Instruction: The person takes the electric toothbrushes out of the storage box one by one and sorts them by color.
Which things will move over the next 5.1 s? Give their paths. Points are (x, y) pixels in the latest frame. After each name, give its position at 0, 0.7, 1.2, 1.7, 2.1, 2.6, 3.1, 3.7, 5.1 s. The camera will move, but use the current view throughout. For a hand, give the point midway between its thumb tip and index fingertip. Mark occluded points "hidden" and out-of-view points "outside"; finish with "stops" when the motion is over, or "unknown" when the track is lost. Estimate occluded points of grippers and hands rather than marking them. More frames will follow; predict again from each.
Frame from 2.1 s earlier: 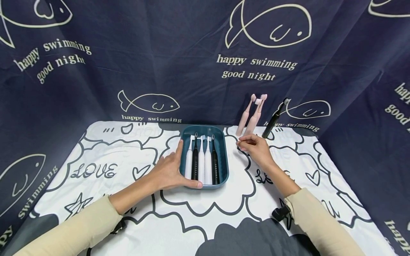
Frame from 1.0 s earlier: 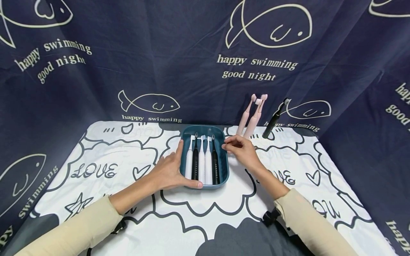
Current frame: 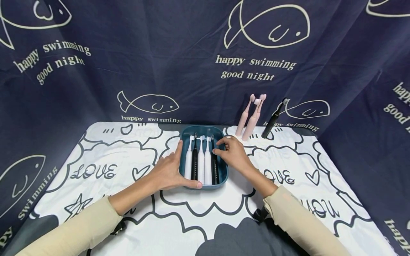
black electric toothbrush: (214, 161) (214, 161) (214, 163) (215, 162) (215, 160) (217, 157) (220, 153) (222, 148) (230, 138)
right hand: (219, 148) (216, 150) (219, 157) (218, 154) (218, 148) (220, 144) (224, 140) (227, 137) (238, 131)

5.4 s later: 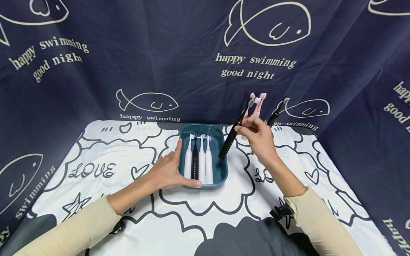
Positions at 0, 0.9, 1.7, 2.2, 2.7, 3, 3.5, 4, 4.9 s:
black electric toothbrush: (234, 132) (246, 131) (265, 130) (270, 130) (275, 128) (276, 128) (279, 126) (281, 125) (282, 121)
right hand: (243, 126) (254, 125) (273, 125) (279, 125) (283, 124) (284, 123) (287, 120) (290, 119) (290, 116)

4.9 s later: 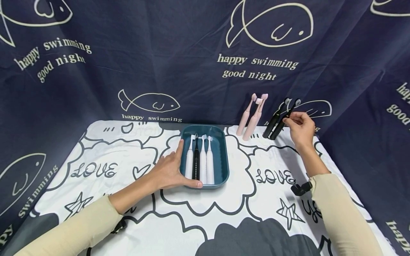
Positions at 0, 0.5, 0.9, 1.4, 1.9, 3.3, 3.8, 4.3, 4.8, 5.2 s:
right hand: (292, 117) (291, 116) (290, 116) (291, 117) (291, 123) (269, 136) (255, 137) (244, 136) (235, 135) (229, 134)

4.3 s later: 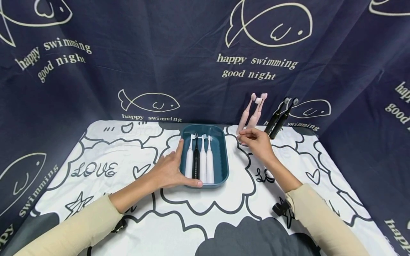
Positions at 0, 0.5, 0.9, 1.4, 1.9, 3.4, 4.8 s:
right hand: (244, 135) (235, 134) (229, 134) (223, 133) (219, 131) (203, 138) (197, 146)

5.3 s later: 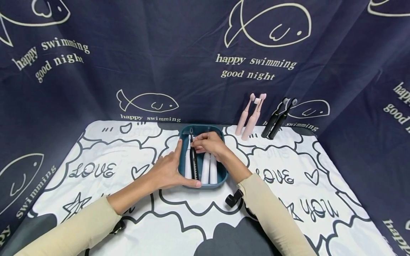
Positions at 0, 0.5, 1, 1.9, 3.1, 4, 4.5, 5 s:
black electric toothbrush: (193, 155) (194, 153) (198, 151) (206, 145) (220, 140) (233, 137) (242, 136) (251, 134)
right hand: (195, 143) (196, 139) (202, 133) (215, 127) (231, 123) (246, 121) (256, 119) (267, 119)

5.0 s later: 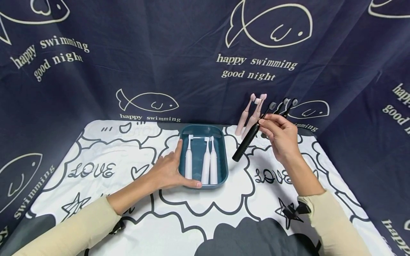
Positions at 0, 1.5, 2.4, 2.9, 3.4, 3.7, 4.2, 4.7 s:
black electric toothbrush: (252, 134) (267, 129) (275, 127) stops
right hand: (268, 119) (280, 117) (287, 115) (288, 115) (288, 115) (288, 116) (288, 119) (289, 123)

